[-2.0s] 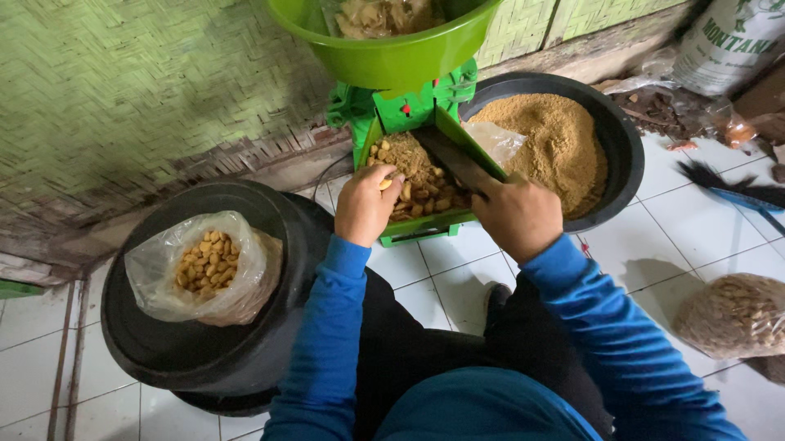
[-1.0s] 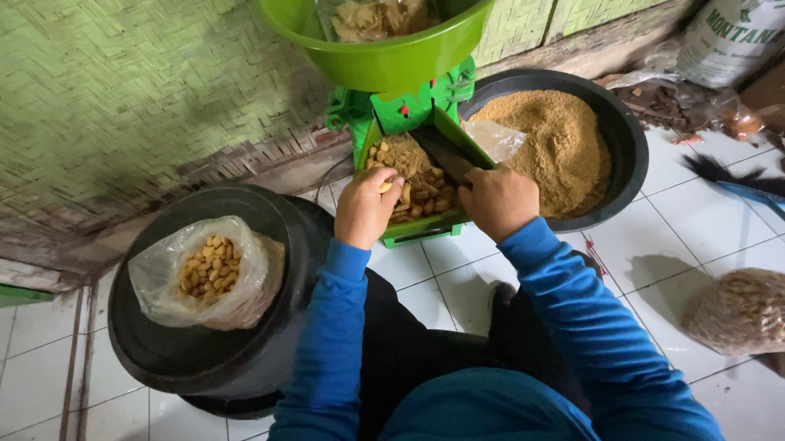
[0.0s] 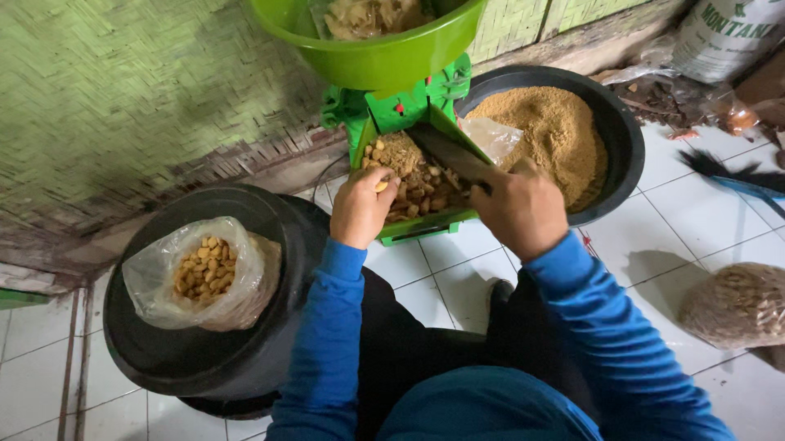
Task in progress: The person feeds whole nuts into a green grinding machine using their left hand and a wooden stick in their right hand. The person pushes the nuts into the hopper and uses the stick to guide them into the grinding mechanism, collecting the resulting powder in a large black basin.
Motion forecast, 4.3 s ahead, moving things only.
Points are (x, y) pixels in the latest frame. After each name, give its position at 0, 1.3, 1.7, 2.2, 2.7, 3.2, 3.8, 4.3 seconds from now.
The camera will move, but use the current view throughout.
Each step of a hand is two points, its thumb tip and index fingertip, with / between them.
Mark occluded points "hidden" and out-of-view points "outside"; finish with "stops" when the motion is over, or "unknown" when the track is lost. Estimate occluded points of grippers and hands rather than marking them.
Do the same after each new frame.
flat dark wooden stick: (451, 154) (522, 164) (518, 168) (603, 140) (570, 187) (581, 189) (574, 193) (563, 187)
small handful of pale nuts: (380, 186) (380, 186) (380, 186) (379, 187) (382, 198) (380, 198) (382, 198) (357, 213)
left hand: (396, 181)/(389, 174) (391, 182)/(388, 172) (389, 184)/(388, 170) (388, 186)/(389, 173) (399, 190)/(397, 178) (401, 185)/(393, 177) (402, 183)/(394, 179) (378, 200)/(362, 205)
right hand: (476, 185)/(472, 166) (636, 184)/(637, 190) (647, 211)/(630, 220) (707, 224)/(670, 219) (595, 242)/(577, 238) (598, 246)/(583, 238) (595, 245)/(578, 239) (595, 208)/(588, 215)

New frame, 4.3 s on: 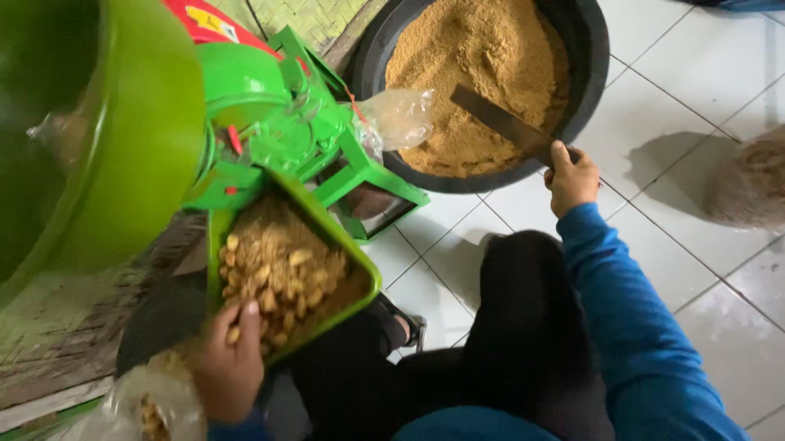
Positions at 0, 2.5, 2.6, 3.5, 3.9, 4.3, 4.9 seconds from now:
flat dark wooden stick: (509, 126) (504, 118) (515, 137) (451, 165) (472, 148) (550, 139) (493, 147)
small handful of pale nuts: (233, 334) hidden hidden (233, 360) (244, 346) (250, 320) (244, 328)
right hand: (557, 141)/(554, 148) (556, 106)/(556, 115) (571, 130)/(573, 140) (487, 171)/(486, 174) (513, 155)/(514, 158) (580, 172)/(585, 163) (574, 194)/(562, 192)

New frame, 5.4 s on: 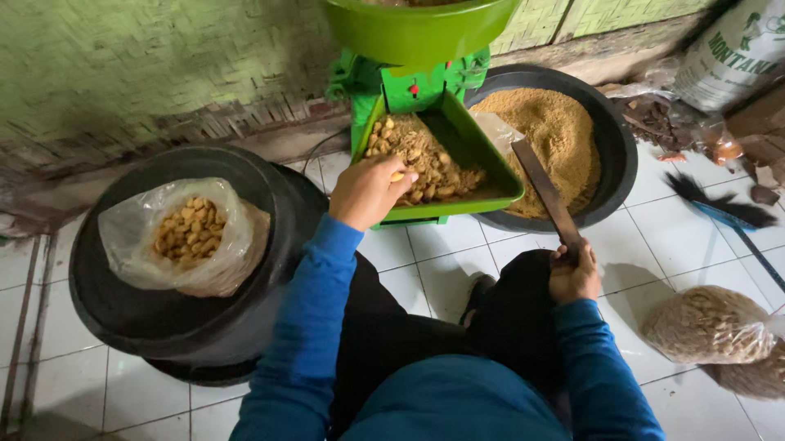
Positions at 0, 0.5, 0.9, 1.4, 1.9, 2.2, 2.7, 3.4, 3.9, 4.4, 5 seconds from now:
flat dark wooden stick: (547, 196) (544, 204) (545, 209) stops

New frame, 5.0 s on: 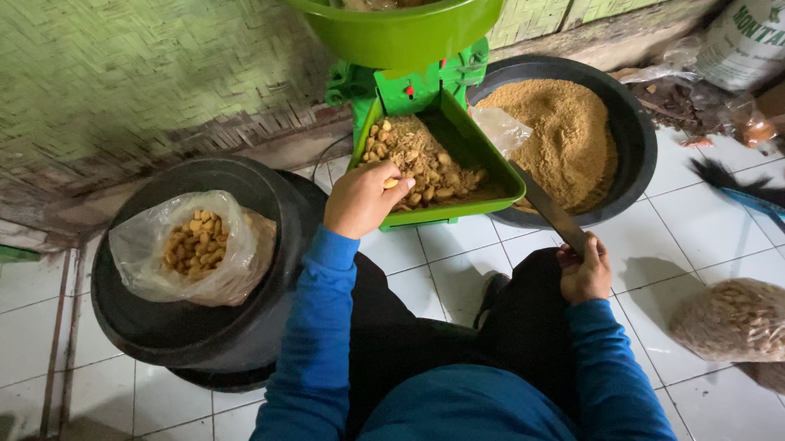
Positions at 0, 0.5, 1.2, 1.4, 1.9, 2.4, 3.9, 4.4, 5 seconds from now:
small handful of pale nuts: (390, 183) (390, 183) (409, 144) (416, 119) hidden hidden hidden hidden hidden
left hand: (412, 182)/(395, 181) (412, 181)/(394, 180) (428, 144)/(405, 147) (435, 117)/(424, 121) (427, 156)/(411, 150) (427, 136)/(395, 156) (423, 127)/(407, 131) (431, 117)/(430, 117) (404, 188)/(407, 170)

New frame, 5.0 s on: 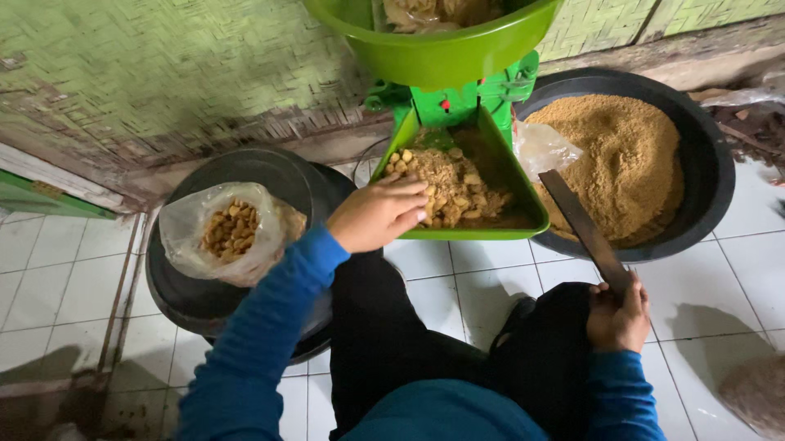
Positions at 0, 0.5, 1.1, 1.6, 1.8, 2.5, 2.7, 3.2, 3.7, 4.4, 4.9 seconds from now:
flat dark wooden stick: (585, 229) (587, 247) (589, 251) (701, 167) (648, 201) (670, 233) (681, 229) (635, 224) (548, 218) (486, 186) (464, 175)
handful of golden nuts: hidden hidden (234, 233) (232, 227) (230, 224) (464, 160) (489, 169) (473, 187) hidden hidden hidden
left hand: (421, 216)/(428, 197) (329, 216)/(320, 199) (267, 237)/(251, 220) (249, 222)/(241, 222) (233, 209)/(229, 212) (486, 147)/(473, 157) (505, 148)/(494, 157) (459, 162)/(432, 173) (435, 204)/(422, 194) (434, 213)/(434, 177) (434, 216)/(431, 181)
right hand: (640, 285)/(632, 272) (620, 279)/(612, 276) (630, 278)/(621, 274) outside/(767, 320) (783, 330)/(755, 315) (770, 361)/(781, 342) outside/(782, 347) (745, 346)/(756, 328) (651, 315)/(660, 296) (543, 253)/(513, 220) (492, 239)/(482, 211)

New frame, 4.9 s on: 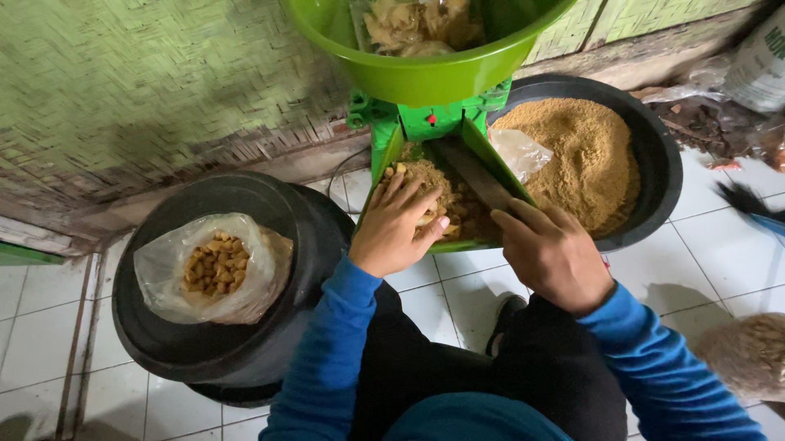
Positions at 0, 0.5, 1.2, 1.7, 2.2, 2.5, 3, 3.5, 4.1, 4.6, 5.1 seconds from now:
flat dark wooden stick: (478, 179) (469, 172) (509, 193) (575, 226) (544, 225) (562, 239) (559, 228) (573, 243) (525, 216) (492, 193) (478, 179)
left hand: (445, 222)/(437, 186) (443, 222)/(438, 186) (441, 222)/(435, 188) (440, 213)/(439, 188) (427, 180)/(428, 168) (424, 184)/(427, 172) (454, 174)/(447, 174) (457, 184)/(448, 169) (393, 223)/(389, 208) (410, 199)/(405, 184) (412, 197)/(403, 185)
right hand: (510, 240)/(499, 213) (486, 223)/(478, 196) (558, 241)/(559, 220) (676, 287)/(688, 267) (611, 292)/(617, 271) (624, 299)/(627, 275) (635, 287)/(646, 272) (647, 308)/(658, 286) (566, 272)/(568, 248) (523, 249)/(520, 226) (499, 225)/(494, 203)

